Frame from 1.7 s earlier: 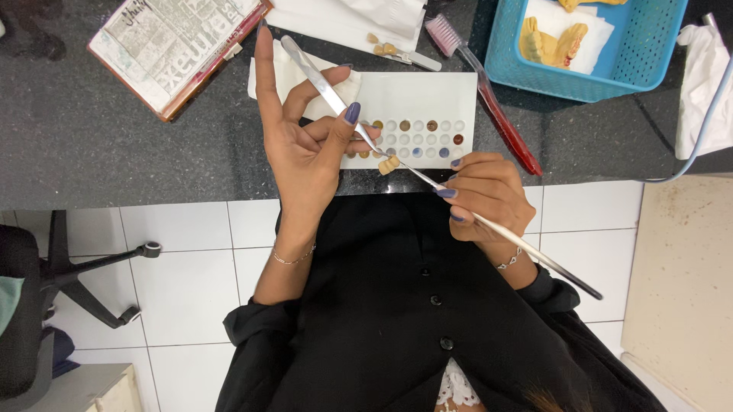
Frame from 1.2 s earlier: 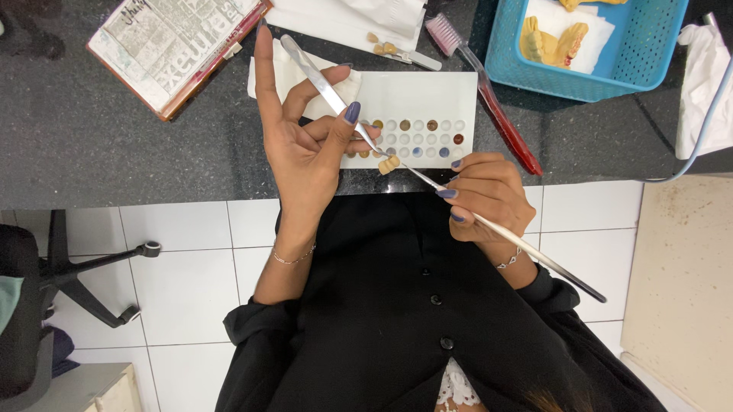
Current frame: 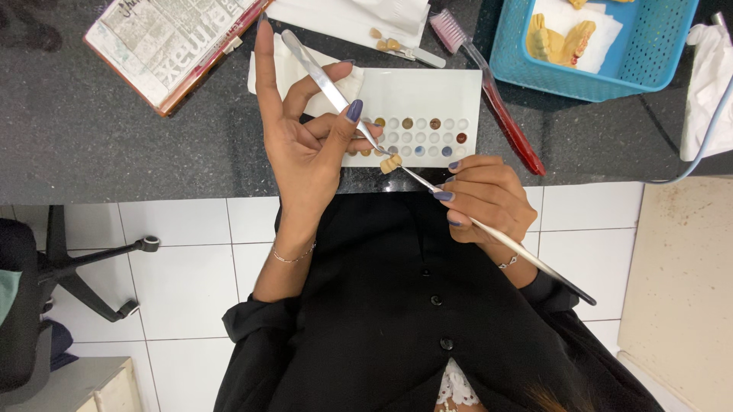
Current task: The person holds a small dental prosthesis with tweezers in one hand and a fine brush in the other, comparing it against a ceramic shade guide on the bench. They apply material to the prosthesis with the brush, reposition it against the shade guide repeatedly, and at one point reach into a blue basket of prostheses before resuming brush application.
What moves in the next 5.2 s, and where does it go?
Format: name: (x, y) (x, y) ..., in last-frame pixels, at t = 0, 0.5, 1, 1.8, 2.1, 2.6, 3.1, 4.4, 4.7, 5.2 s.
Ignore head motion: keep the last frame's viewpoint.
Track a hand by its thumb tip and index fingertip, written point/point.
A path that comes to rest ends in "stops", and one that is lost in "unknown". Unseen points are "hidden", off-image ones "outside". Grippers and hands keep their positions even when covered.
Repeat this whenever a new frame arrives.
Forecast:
metal tweezers: (332, 93) (333, 93) (333, 92) (311, 94) (303, 109) (359, 165) (405, 193) (323, 117) (330, 115) (332, 116)
fine white brush with black end: (498, 235) (496, 238) (496, 242) (501, 228) (501, 224) (474, 180) (471, 195) (600, 177) (580, 171) (576, 170)
small tooth-colored dental bridge: (391, 164) (391, 164) (390, 164) (368, 147) (370, 144) (445, 197) (471, 254) (408, 153) (409, 160) (411, 161)
left hand: (346, 113)/(261, 50) (348, 110)/(261, 47) (350, 112)/(260, 44) (328, 93)/(243, 34) (318, 106)/(232, 48) (383, 163)/(303, 121) (407, 199)/(371, 152) (342, 125)/(325, 89) (351, 127)/(312, 73) (354, 126)/(316, 76)
right hand: (442, 212)/(447, 195) (444, 223)/(446, 203) (437, 221)/(440, 203) (449, 213)/(460, 206) (464, 211)/(470, 196) (421, 194)/(446, 158) (414, 227)/(424, 215) (528, 169)/(504, 153) (500, 163)/(488, 152) (493, 157)/(487, 150)

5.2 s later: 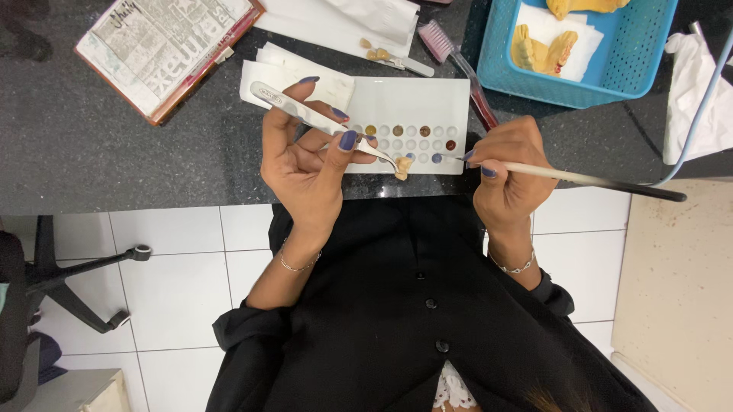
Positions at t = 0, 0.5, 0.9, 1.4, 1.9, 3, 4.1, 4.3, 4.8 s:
fine white brush with black end: (564, 175) (564, 179) (561, 182) (583, 203) (542, 198) (546, 212) (544, 215) (541, 215) (533, 214)
left hand: (346, 133)/(308, 85) (345, 129)/(308, 84) (347, 131)/(306, 81) (353, 130)/(310, 80) (352, 126)/(296, 68) (353, 128)/(296, 72) (354, 129)/(297, 67) stops
right hand: (483, 163)/(478, 156) (483, 164)/(477, 157) (474, 164)/(474, 159) (505, 191)/(495, 174) (493, 200)/(488, 179) (472, 208)/(468, 188) (466, 207)/(467, 188) (463, 206)/(464, 186) (455, 201)/(460, 186)

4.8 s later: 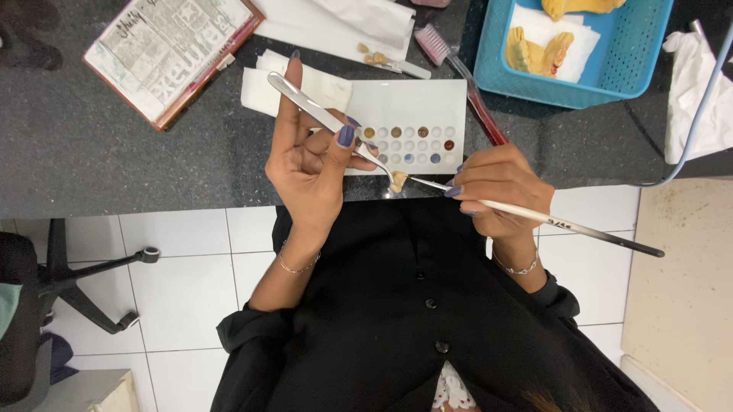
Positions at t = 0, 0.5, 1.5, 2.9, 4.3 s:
metal tweezers: (332, 122) (333, 125) (330, 125) (330, 123) (294, 157)
fine white brush with black end: (534, 215) (535, 219) (540, 221) (559, 223) hidden
left hand: (350, 131)/(292, 74) (351, 134)/(297, 72) (348, 133)/(292, 70) (349, 131)/(291, 74) (308, 159)/(211, 119)
right hand: (455, 203)/(460, 188) (455, 204)/(461, 190) (461, 207)/(463, 192) (489, 204)/(492, 190) unknown

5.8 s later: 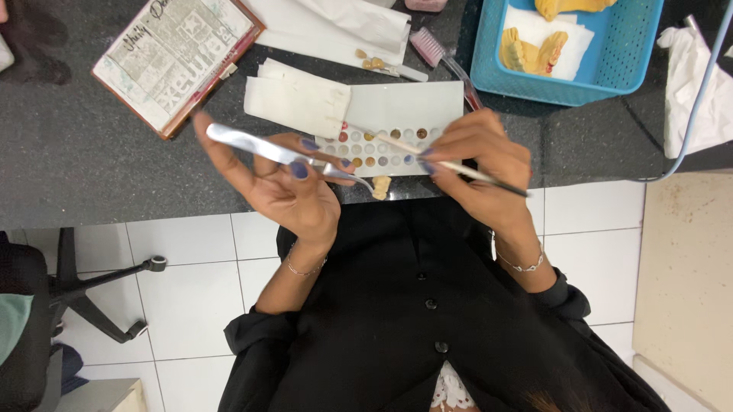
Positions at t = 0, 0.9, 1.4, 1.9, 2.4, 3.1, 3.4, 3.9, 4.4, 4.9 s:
metal tweezers: (291, 158) (328, 138) (329, 136) (328, 136) (328, 138) (328, 138) (328, 138) (328, 138) (327, 136) (321, 142)
fine white brush with black end: (435, 160) (577, 172) (564, 152) (566, 151) (571, 150) (571, 163) (575, 179) (553, 170) (547, 170) (537, 173)
small tooth-colored dental bridge: (380, 187) (398, 189) (398, 189) (398, 190) (399, 191) (400, 191) (400, 191) (398, 190) (398, 190) (392, 190)
left hand: (305, 158)/(214, 132) (347, 147)/(261, 100) (350, 145)/(264, 96) (348, 145)/(262, 98) (348, 147)/(262, 101) (347, 148)/(262, 102) (347, 149)/(262, 103) (348, 147)/(262, 100) (347, 147)/(261, 101) (339, 149)/(251, 105)
right hand: (441, 161)/(444, 150) (506, 171)/(503, 156) (491, 150)/(490, 146) (489, 149)/(489, 144) (489, 147)/(488, 144) (491, 155)/(490, 148) (495, 165)/(495, 155) (479, 158)/(483, 153) (475, 158)/(480, 153) (465, 160)/(472, 157)

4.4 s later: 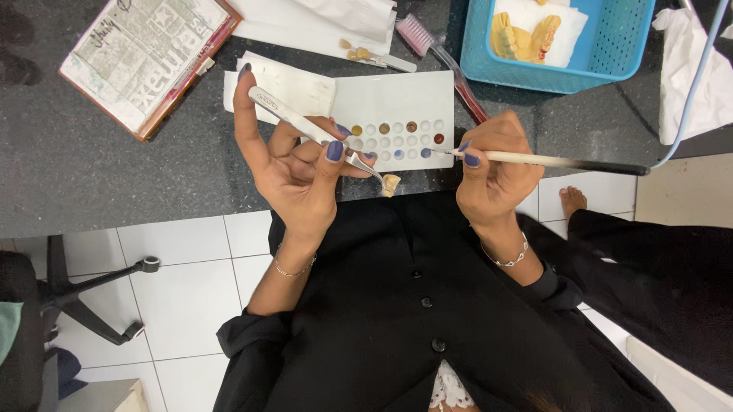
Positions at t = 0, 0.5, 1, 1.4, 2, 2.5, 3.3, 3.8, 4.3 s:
fine white brush with black end: (541, 160) (531, 164) (582, 171) (545, 226) (530, 224) stops
right hand: (468, 150)/(473, 145) (458, 152)/(464, 148) (513, 161)/(510, 148) (489, 221)/(469, 197) (466, 212)/(459, 194) (468, 213)/(460, 196) (475, 212)/(466, 191) stops

